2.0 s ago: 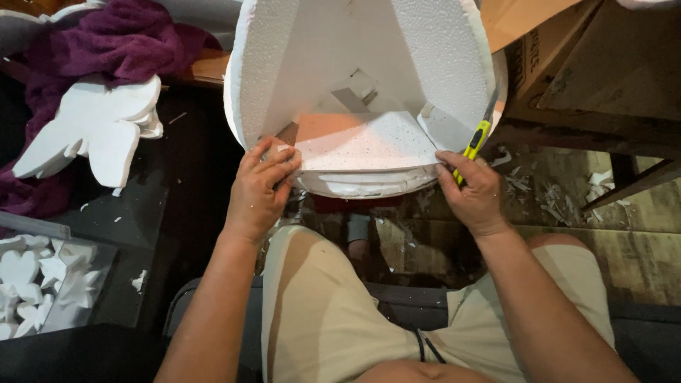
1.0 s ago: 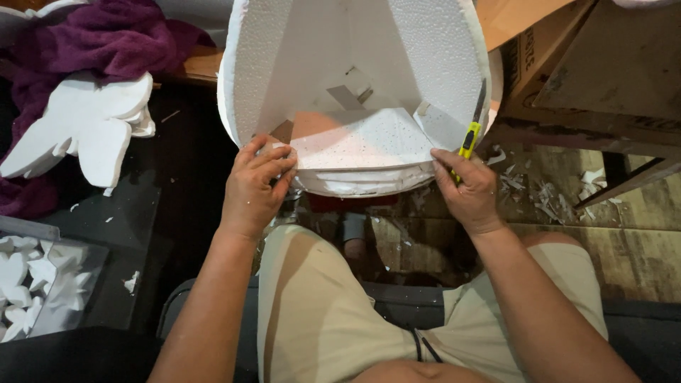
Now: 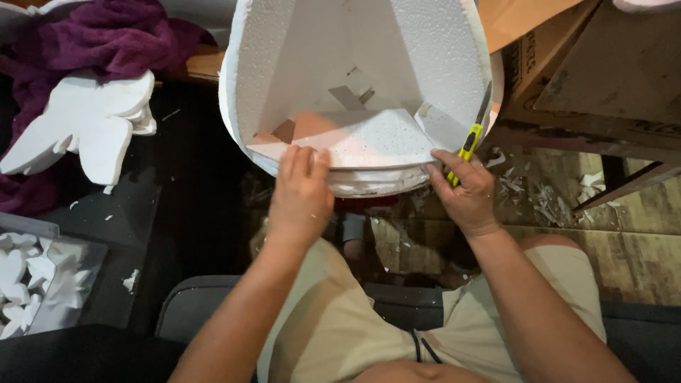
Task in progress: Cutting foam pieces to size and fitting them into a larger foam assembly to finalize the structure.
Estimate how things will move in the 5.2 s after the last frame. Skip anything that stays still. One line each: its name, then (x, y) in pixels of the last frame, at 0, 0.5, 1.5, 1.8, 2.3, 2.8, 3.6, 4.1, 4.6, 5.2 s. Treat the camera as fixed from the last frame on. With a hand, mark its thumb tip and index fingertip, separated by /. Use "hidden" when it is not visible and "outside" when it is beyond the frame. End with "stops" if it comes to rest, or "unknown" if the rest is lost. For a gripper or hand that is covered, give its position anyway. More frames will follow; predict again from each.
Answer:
yellow utility knife: (469, 145) (468, 145) (469, 146) (421, 122) (349, 85) (340, 103) (339, 100) (336, 98) (420, 103) (405, 128)
white trapezoid foam piece: (360, 140) (358, 141) (356, 138) (354, 138) (346, 138) (341, 137) (346, 137) (348, 137) stops
left hand: (322, 186)/(325, 157) (363, 200)/(371, 154) (367, 178)/(375, 153) (368, 174)/(375, 155) (367, 174)/(374, 154) (368, 173)/(372, 156) (368, 176)/(372, 156) stops
right hand: (428, 167)/(434, 152) (427, 169)/(431, 153) (431, 170)/(430, 153) (425, 168)/(410, 140) (360, 95)/(357, 90) (366, 114)/(361, 105) (360, 107)/(357, 96) (365, 100)/(358, 93) (431, 127)/(433, 116) (424, 149)/(421, 130)

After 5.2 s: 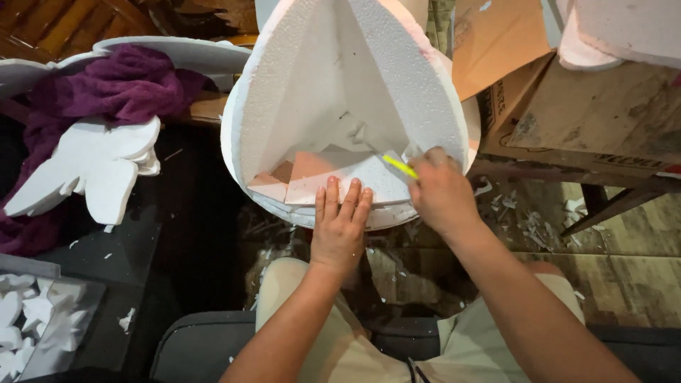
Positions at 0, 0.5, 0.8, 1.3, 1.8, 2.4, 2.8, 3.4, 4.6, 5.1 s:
translucent glue stick: hidden (422, 143) (415, 139) outside outside outside hidden hidden outside outside
right hand: (415, 183)/(412, 167) (435, 158)/(432, 133) (417, 133)/(412, 127) outside outside outside outside outside outside outside

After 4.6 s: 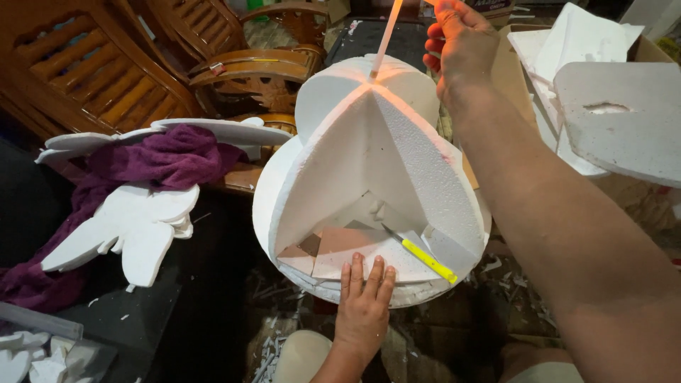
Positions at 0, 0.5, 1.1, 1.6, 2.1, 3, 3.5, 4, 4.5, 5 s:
yellow utility knife: (424, 256) (424, 256) (424, 256) (424, 256) (424, 256) (424, 256) (424, 256) (424, 256) (425, 258) (445, 243)
translucent glue stick: (430, 2) outside outside (425, 1) (426, 1) (431, 2) (450, 166) (464, 280) (463, 279) (472, 257)
right hand: (440, 5)/(441, 1) outside/(438, 4) outside/(437, 10) (442, 4)/(438, 4) (443, 4)/(440, 4) outside/(433, 20) (481, 123)/(488, 146) (472, 270)/(470, 267) (473, 268)/(468, 267) (489, 259)/(483, 257)

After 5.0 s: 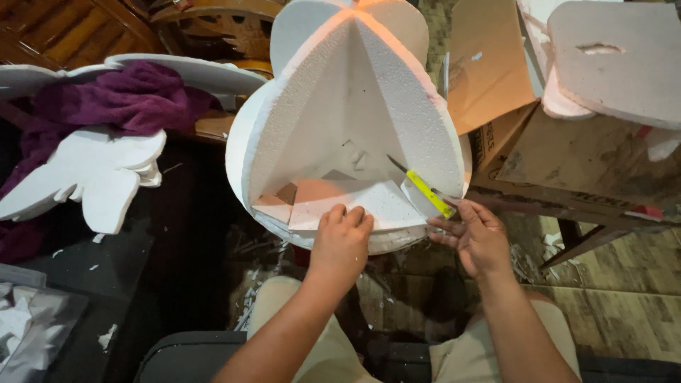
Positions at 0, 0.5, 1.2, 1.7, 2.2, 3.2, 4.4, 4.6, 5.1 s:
white trapezoid foam piece: (350, 201) (372, 203) (373, 209) (376, 209) (371, 210) (333, 203) (355, 162) (357, 168) (343, 168)
translucent glue stick: (450, 203) (450, 230) (437, 242) (433, 244) (422, 248) hidden (307, 227) stops
left hand: (363, 235)/(369, 221) (359, 234)/(373, 184) (355, 240)/(371, 178) (353, 237)/(372, 178) (357, 233)/(369, 188) (383, 202)/(378, 180) (325, 195)/(354, 121) (326, 202)/(354, 127) (317, 202)/(338, 128)
right hand: (466, 205)/(460, 203) (463, 237)/(463, 227) (449, 248)/(449, 240) (448, 250)/(448, 242) (437, 254)/(437, 246) (353, 273)/(353, 256) (308, 230)/(312, 227) (305, 230)/(310, 228) (307, 229)/(308, 231)

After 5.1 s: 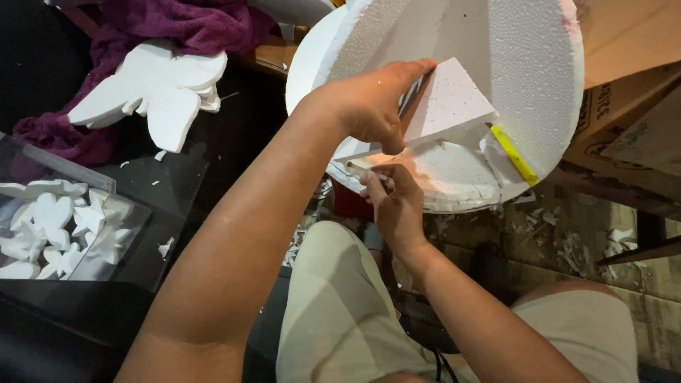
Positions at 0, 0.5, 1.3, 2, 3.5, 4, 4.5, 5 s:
translucent glue stick: (367, 172) (365, 163) (368, 162) (371, 160) (365, 167) (374, 174) (366, 179) (388, 160)
left hand: (392, 145)/(431, 60) (390, 144)/(430, 57) (406, 163)/(428, 58) (407, 157)/(428, 59) (392, 143)/(429, 58) (386, 141)/(428, 58) (389, 145)/(428, 59) (392, 146)/(427, 59)
right hand: (370, 175)/(370, 177) (377, 167)/(373, 164) (380, 162)/(375, 155) (389, 172)/(400, 180) (371, 172)/(369, 175) (381, 179)/(384, 183) (363, 183)/(364, 181) (401, 158)/(401, 158)

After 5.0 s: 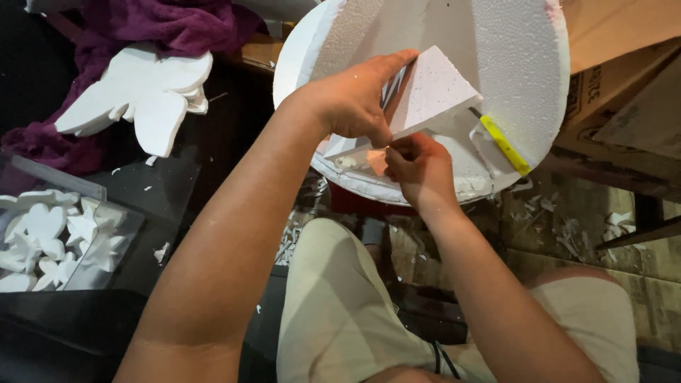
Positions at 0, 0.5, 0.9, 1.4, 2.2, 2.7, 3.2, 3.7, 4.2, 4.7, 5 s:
white trapezoid foam piece: (414, 101) (415, 102) (413, 103) (414, 103) (415, 104) (413, 120) (419, 114) (422, 110) (420, 107) stops
translucent glue stick: (378, 155) (368, 159) (366, 157) (364, 159) hidden hidden hidden hidden hidden hidden hidden
left hand: (379, 142)/(411, 51) (385, 149)/(413, 53) (399, 158)/(412, 53) (390, 156)/(414, 55) (381, 145)/(414, 55) (380, 160)/(410, 73) (381, 153)/(418, 65) (384, 155)/(422, 62) (382, 151)/(416, 60) (383, 151)/(417, 59) (379, 145)/(422, 59)
right hand: (391, 153)/(390, 153) (384, 160)/(386, 175) (382, 154)/(375, 150) (380, 159)/(389, 163) (380, 206)/(396, 208) (605, 1)/outside outside outside outside outside outside

